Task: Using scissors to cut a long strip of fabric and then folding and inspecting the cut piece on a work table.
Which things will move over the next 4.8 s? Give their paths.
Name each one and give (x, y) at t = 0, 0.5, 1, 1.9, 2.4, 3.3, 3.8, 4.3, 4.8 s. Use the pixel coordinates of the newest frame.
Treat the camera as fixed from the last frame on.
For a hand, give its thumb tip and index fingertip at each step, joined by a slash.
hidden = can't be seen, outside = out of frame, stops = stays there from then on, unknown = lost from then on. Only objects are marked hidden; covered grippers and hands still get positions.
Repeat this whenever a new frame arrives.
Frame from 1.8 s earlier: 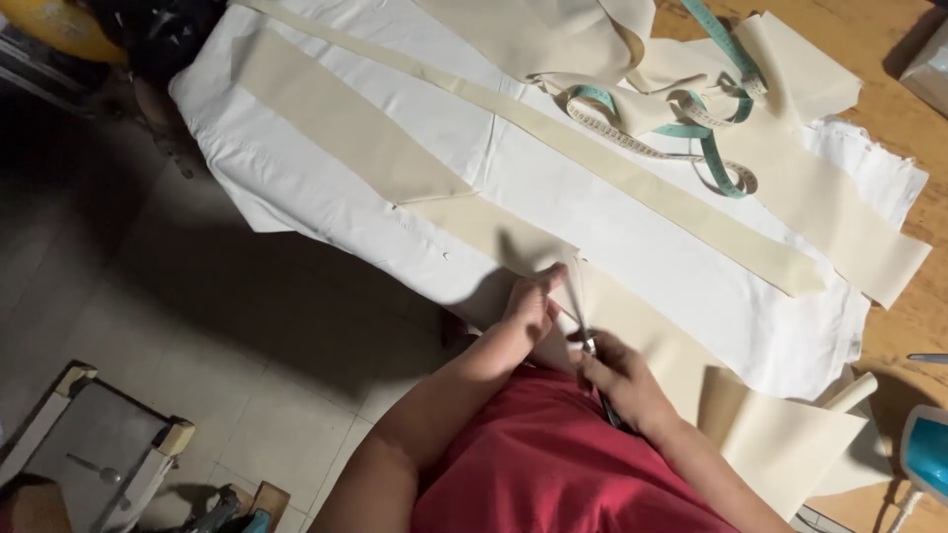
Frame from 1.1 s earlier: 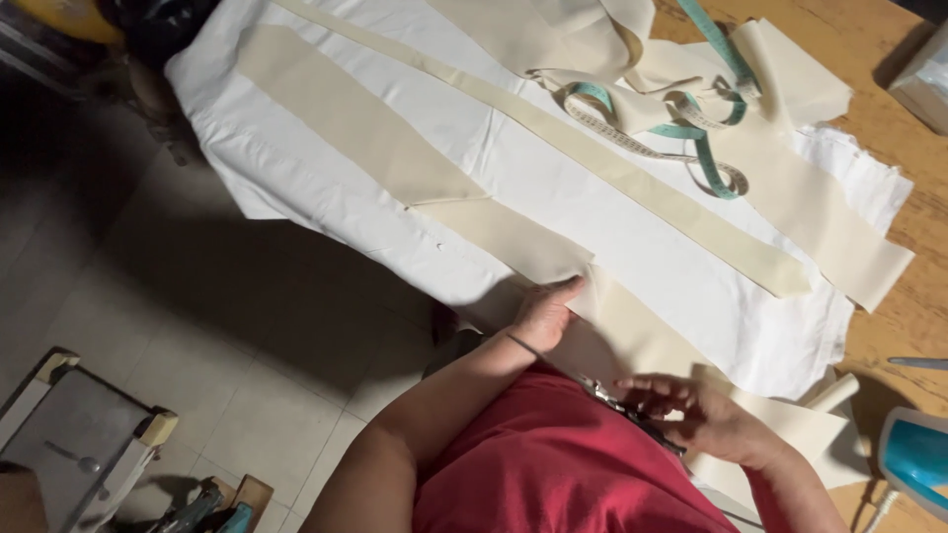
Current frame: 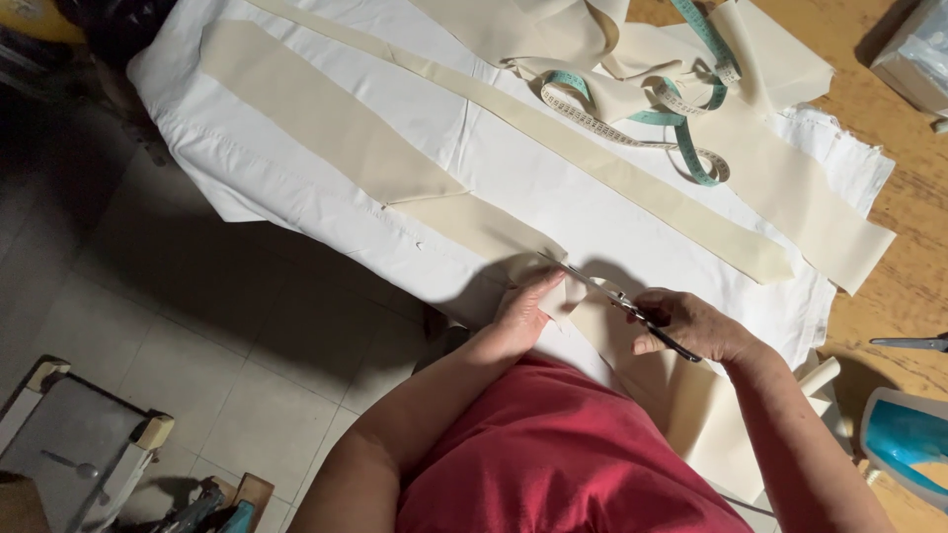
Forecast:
black-handled metal scissors: (622, 302) (610, 305) (608, 307) (608, 305) (597, 296) (601, 303) (587, 302) stops
wide pointed beige fabric strip: (545, 266) (546, 269) (546, 271) (543, 273) (538, 273) (525, 274) (514, 276) stops
left hand: (562, 273)/(557, 271) (566, 272)/(565, 267) (566, 276)/(565, 271) (567, 276)/(568, 269) (570, 281)/(569, 274) (497, 239)/(513, 236) (486, 244)/(497, 241) stops
right hand: (618, 352)/(622, 311) (606, 345)/(619, 323) (603, 342)/(619, 332) (596, 346)/(617, 328) (593, 332)/(607, 314) (596, 339)/(612, 323) (578, 339)/(592, 306) (577, 336)/(589, 307) (580, 338)/(594, 317)

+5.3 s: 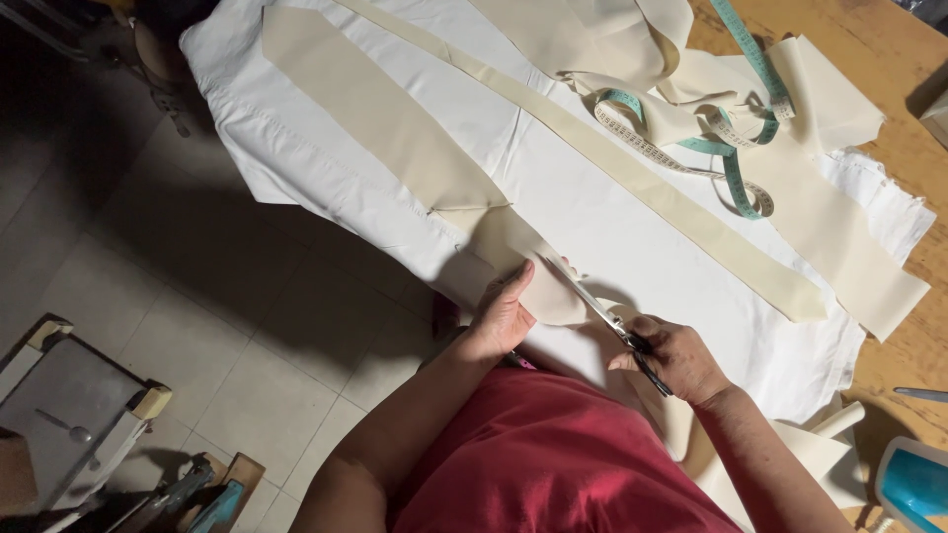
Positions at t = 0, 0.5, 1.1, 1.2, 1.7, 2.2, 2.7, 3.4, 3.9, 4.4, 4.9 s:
black-handled metal scissors: (616, 327) (608, 323) (609, 318) (609, 318) (610, 316) (598, 312) (593, 310) (593, 312) (594, 306) (592, 308) (587, 303)
left hand: (529, 261)/(539, 260) (544, 259)/(553, 261) (536, 264)/(544, 264) (535, 263)/(544, 264) (496, 252)/(504, 247) (525, 269)/(518, 250) (538, 271)/(528, 253) (547, 277)/(533, 253) (547, 278)/(534, 256) stops
right hand: (610, 358)/(626, 340) (592, 357)/(612, 325) (602, 352)/(621, 335) (603, 351)/(620, 336) (601, 352)/(620, 332) (585, 352)/(605, 318) (581, 353)/(599, 318) (579, 358)/(593, 325) (584, 346)/(597, 328) (579, 351)/(598, 332) (574, 342)/(592, 324)

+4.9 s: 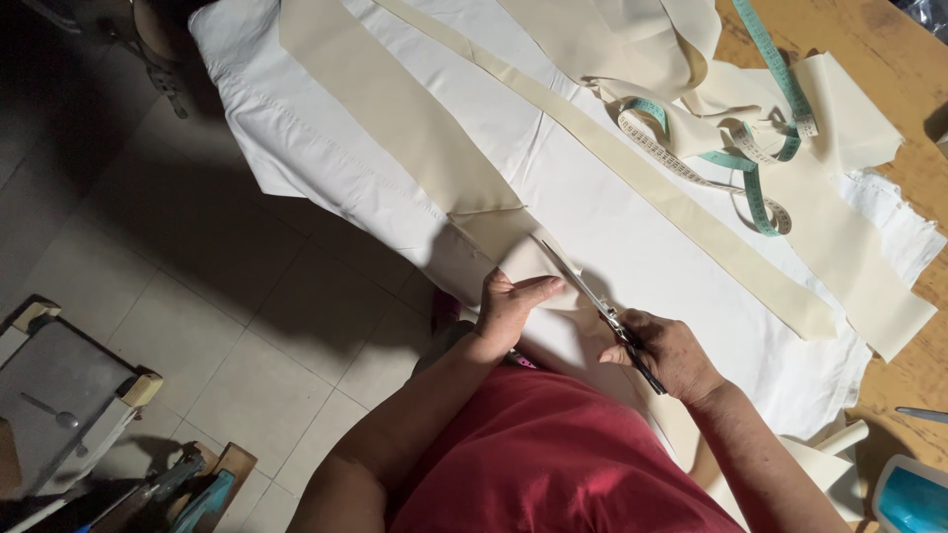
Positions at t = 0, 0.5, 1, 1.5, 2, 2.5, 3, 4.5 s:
black-handled metal scissors: (609, 315) (606, 315) (600, 314) (602, 316) (597, 312) (594, 310) stops
wide pointed beige fabric strip: (557, 296) (547, 276) (540, 273) (541, 273) (538, 273) stops
right hand: (595, 354)/(612, 336) (587, 354)/(606, 331) (583, 343)/(601, 319) (582, 348)/(602, 322) (568, 348)/(592, 331) (584, 339)/(595, 318) (575, 338)/(594, 318) (573, 335)/(597, 322)

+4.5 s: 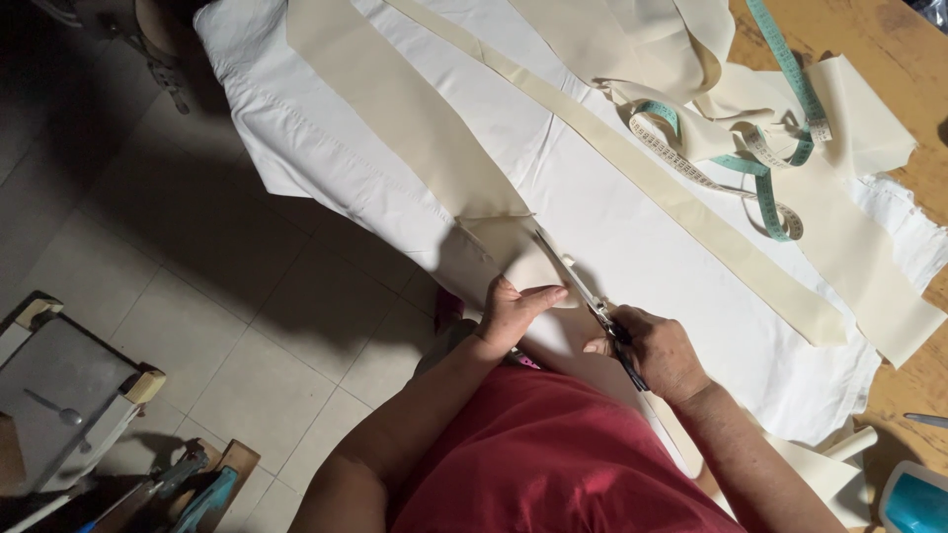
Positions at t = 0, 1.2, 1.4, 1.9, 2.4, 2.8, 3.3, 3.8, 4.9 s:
black-handled metal scissors: (601, 314) (584, 302) (584, 298) (570, 288) (565, 282) (561, 278) (555, 271) (554, 271) (560, 258)
wide pointed beige fabric strip: (541, 274) (523, 263) (522, 258) (512, 251) (509, 247) (503, 242) (504, 244) (500, 239) (512, 239)
left hand: (572, 301)/(560, 282) (499, 219)/(503, 215) (501, 212)/(507, 207) (500, 208)/(507, 204) (490, 202)/(495, 199) (491, 196)/(497, 192) (488, 207)/(494, 205) (483, 188)/(489, 184) (495, 201)/(499, 205)
right hand: (585, 342)/(609, 328) (576, 327)/(594, 305) (573, 332)/(595, 307) (551, 322)/(575, 292) (550, 317)/(573, 286) (545, 312)/(573, 286) (535, 306)/(563, 276) (535, 309)/(562, 272) (542, 292)/(569, 266)

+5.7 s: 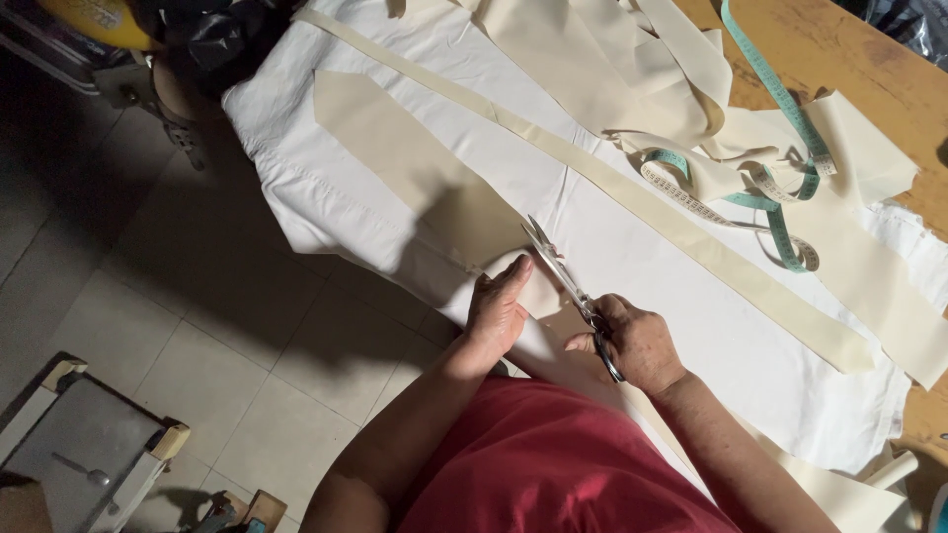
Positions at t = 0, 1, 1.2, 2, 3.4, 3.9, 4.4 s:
black-handled metal scissors: (587, 308) (581, 303) (582, 303) (584, 304) (633, 273) (647, 279) (643, 285)
wide pointed beige fabric strip: (541, 293) (540, 291) (540, 292) (541, 293) (545, 298) (544, 296) (537, 313)
left hand: (525, 261)/(527, 264) (524, 263)/(527, 263) (526, 261)/(529, 262) (526, 264)/(529, 264) (515, 254)/(530, 247) (528, 276)/(528, 267) (525, 286)/(533, 268)
right hand: (569, 346)/(595, 314) (563, 337)/(589, 314) (565, 334)/(591, 317) (567, 334)/(594, 319) (618, 302)/(640, 295) (664, 314)/(675, 295) (651, 284)/(658, 265)

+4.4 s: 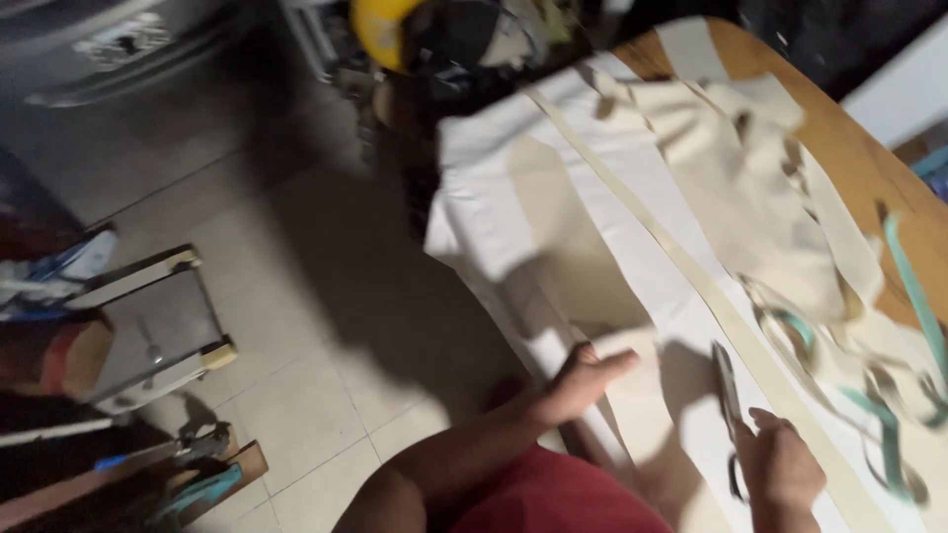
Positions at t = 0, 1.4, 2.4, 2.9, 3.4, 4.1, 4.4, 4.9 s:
black-handled metal scissors: (732, 422) hidden (812, 482) (812, 482) (812, 482) (812, 482) (812, 482) (762, 463)
wide pointed beige fabric strip: (634, 388) (638, 383) (686, 447) (816, 318) (929, 333) (727, 399) (706, 411) (692, 417)
left hand: (635, 359)/(647, 349) (636, 351)/(621, 379) (688, 441)/(677, 401) (801, 299)/(791, 289) outside/(927, 283) (686, 362)/(743, 403) (668, 399)/(697, 415) (684, 428)/(720, 403)
right hand: (743, 423)/(753, 412) (667, 356)/(669, 353) (713, 440)/(701, 422) outside outside (714, 438)/(711, 441) (753, 459)/(773, 472) (751, 429)/(753, 451)

